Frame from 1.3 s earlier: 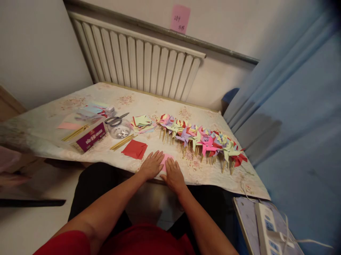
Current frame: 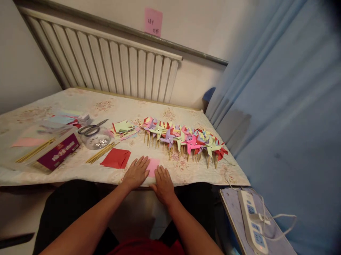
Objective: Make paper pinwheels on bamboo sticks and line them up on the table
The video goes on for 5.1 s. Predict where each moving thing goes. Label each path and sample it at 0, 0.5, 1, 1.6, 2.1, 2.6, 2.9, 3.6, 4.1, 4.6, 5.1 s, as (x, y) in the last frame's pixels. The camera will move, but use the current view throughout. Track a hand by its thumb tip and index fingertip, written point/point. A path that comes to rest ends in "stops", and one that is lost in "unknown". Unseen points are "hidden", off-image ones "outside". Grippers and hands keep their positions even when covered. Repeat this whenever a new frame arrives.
right hand: (150, 184)/(154, 170) (146, 182)/(152, 165) (144, 181)/(149, 165) (148, 184)/(152, 167) stops

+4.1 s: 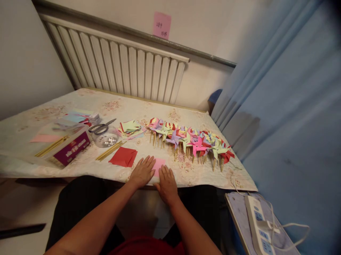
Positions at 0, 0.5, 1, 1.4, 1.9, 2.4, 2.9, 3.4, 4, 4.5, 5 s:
right hand: (155, 183)/(158, 169) (155, 183)/(159, 169) (155, 183)/(158, 169) (155, 183)/(159, 169) (155, 182)/(159, 168) (155, 182)/(159, 168) (155, 181)/(160, 166) (149, 179)/(154, 163) (158, 180)/(162, 165) (152, 177)/(156, 163) (157, 175)/(162, 162)

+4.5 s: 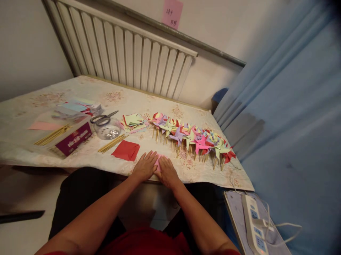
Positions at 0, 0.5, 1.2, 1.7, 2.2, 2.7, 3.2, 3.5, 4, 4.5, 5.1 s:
left hand: (156, 165)/(159, 156) (156, 165)/(159, 156) (157, 165)/(159, 156) (157, 165)/(159, 156) (157, 165)/(159, 156) (157, 165)/(159, 156) (157, 165)/(159, 156) (153, 168)/(156, 158) (148, 173)/(150, 160) (146, 177)/(150, 167) (157, 165)/(159, 158)
right hand: (154, 172)/(159, 158) (159, 170)/(165, 158) (155, 181)/(158, 165) (164, 188)/(164, 173) (159, 179)/(159, 165) (164, 186)/(162, 172) (154, 177)/(157, 160) stops

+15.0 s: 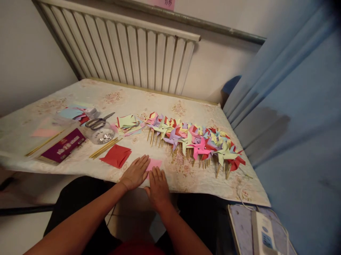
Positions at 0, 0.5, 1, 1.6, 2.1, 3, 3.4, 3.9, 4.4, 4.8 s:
left hand: (147, 171)/(151, 161) (147, 170)/(151, 160) (148, 170)/(151, 160) (148, 170)/(151, 160) (148, 170)/(151, 160) (148, 170)/(151, 160) (148, 170)/(151, 160) (145, 172)/(149, 162) (138, 167)/(140, 161) (144, 165)/(144, 166)
right hand: (145, 187)/(149, 171) (145, 187)/(149, 171) (147, 187)/(149, 171) (149, 190)/(150, 174) (144, 185)/(147, 169) (149, 189)/(152, 174) (149, 187)/(151, 172) (154, 190)/(154, 176) (153, 189)/(156, 175) (155, 188)/(158, 175)

